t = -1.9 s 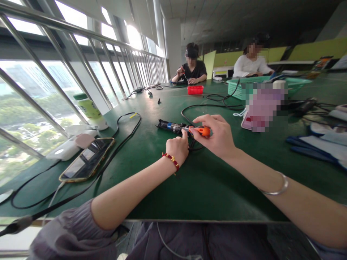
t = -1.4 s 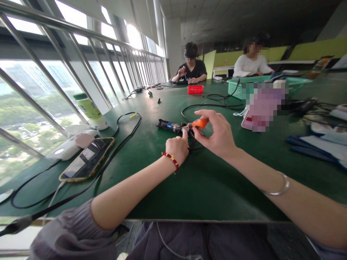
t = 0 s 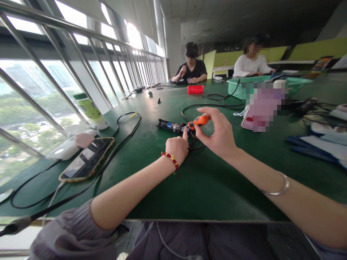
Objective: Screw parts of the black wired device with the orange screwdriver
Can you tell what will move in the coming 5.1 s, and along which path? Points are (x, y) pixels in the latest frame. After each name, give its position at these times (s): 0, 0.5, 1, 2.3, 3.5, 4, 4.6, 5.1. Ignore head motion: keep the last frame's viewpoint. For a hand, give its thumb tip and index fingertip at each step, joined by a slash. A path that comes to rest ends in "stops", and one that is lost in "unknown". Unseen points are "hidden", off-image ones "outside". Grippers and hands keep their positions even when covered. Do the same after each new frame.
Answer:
orange screwdriver: (198, 121) (202, 129) (202, 125) (200, 120) (201, 119) (203, 127) (202, 120) (203, 122)
right hand: (197, 128)/(197, 116) (195, 128)/(196, 119) (197, 125)/(198, 115) (200, 125)/(198, 113) (200, 125)/(201, 112) (199, 126)/(199, 118) (201, 124)/(201, 110) (200, 123)/(203, 108)

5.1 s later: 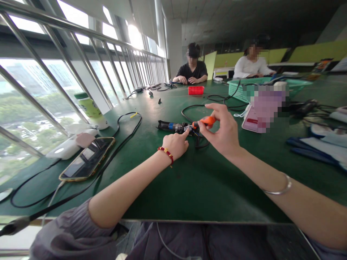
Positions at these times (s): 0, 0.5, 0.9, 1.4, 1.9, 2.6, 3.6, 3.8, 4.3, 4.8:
orange screwdriver: (204, 123) (197, 142) (185, 168) (186, 171) (185, 182) stops
black wired device: (178, 128) (179, 129) (177, 130) (175, 129) (135, 120) (130, 118) (186, 130) stops
left hand: (187, 141)/(188, 130) (176, 131)/(179, 121) (176, 134)/(173, 129) (172, 133)/(167, 130) (138, 124)/(128, 123) (133, 121)/(127, 117) (170, 128)/(168, 119) (153, 127)/(151, 121) (156, 134)/(159, 135) (176, 137)/(179, 140)
right hand: (201, 123)/(204, 109) (187, 141)/(185, 134) (176, 169)/(173, 168) (177, 170)/(171, 168) (175, 186)/(168, 183) (177, 184)/(167, 182) stops

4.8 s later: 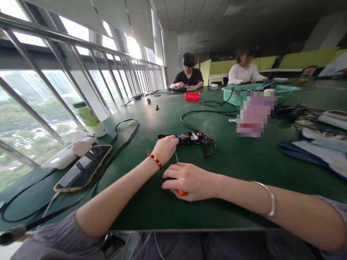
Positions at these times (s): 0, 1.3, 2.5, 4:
orange screwdriver: (182, 191) (205, 140) (199, 146) (199, 146)
left hand: (173, 144)/(176, 146) (171, 141)/(175, 141) (180, 138)/(183, 137) (179, 139)/(183, 139)
right hand: (173, 191)/(165, 190) (196, 145)/(194, 131) (190, 148)/(186, 137) (190, 148)/(187, 137)

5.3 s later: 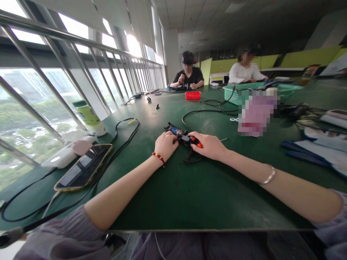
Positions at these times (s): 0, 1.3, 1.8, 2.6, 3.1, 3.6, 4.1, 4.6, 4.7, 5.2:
orange screwdriver: (200, 145) (201, 146) (201, 146) (218, 139) (213, 138) (210, 139) (203, 116) (207, 117) (209, 120) (208, 120)
left hand: (177, 141)/(177, 142) (184, 142)/(188, 141) (185, 144)/(189, 143) (184, 142)/(186, 132) (183, 142)/(186, 132) (184, 142)/(186, 132) (187, 141)/(187, 132) stops
right hand: (193, 145)/(188, 136) (193, 147)/(188, 137) (192, 146)/(188, 136) (214, 133)/(210, 131) (206, 135)/(208, 140) (201, 136)/(204, 139) (196, 118)/(202, 119) (207, 124)/(203, 119) (206, 124)/(209, 122) (205, 126)/(208, 120)

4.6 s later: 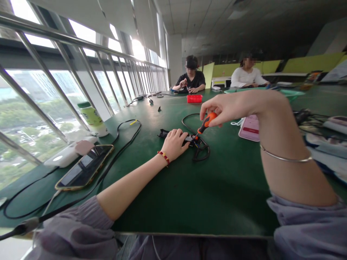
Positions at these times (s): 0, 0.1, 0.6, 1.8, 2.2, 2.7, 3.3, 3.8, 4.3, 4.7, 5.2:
right hand: (207, 128)/(204, 123) (206, 128)/(209, 126) (205, 130)/(208, 124) (198, 123)/(211, 129) (199, 125)/(202, 125) (205, 126)/(201, 121) (195, 122)/(199, 128) (205, 122)/(201, 117) (201, 121)/(204, 124) (202, 126)/(201, 122) (200, 126)/(201, 125)

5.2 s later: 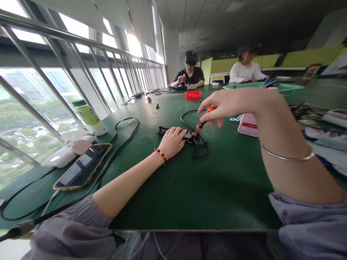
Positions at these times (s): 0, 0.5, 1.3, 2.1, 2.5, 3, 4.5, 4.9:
right hand: (199, 121)/(200, 121) (201, 122)/(201, 122) (201, 121)/(198, 120) (196, 120)/(199, 125) (198, 124)/(193, 121) (204, 123)/(195, 119) (202, 121)/(201, 125) (197, 117)/(199, 124)

